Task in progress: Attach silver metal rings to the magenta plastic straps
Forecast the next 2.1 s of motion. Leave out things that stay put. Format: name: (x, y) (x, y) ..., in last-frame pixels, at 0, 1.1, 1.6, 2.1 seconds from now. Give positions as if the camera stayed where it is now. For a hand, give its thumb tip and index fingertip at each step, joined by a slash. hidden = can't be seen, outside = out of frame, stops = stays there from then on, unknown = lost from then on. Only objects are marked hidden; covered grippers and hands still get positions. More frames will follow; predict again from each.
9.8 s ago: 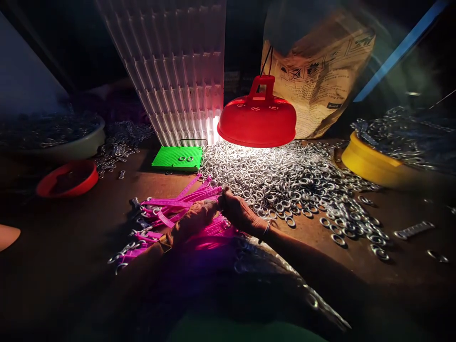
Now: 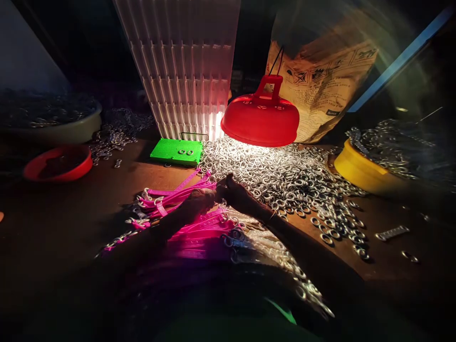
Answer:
magenta plastic strap: (192, 211) (168, 250) (187, 230) (187, 226)
silver metal ring: (219, 191) (225, 239) hidden hidden
left hand: (219, 194)/(215, 202) (230, 261)/(224, 277) (187, 226)/(179, 229) (184, 209)/(181, 190)
right hand: (218, 190)/(221, 191) (226, 281)/(220, 271) (228, 239)/(226, 235) (232, 237)/(230, 240)

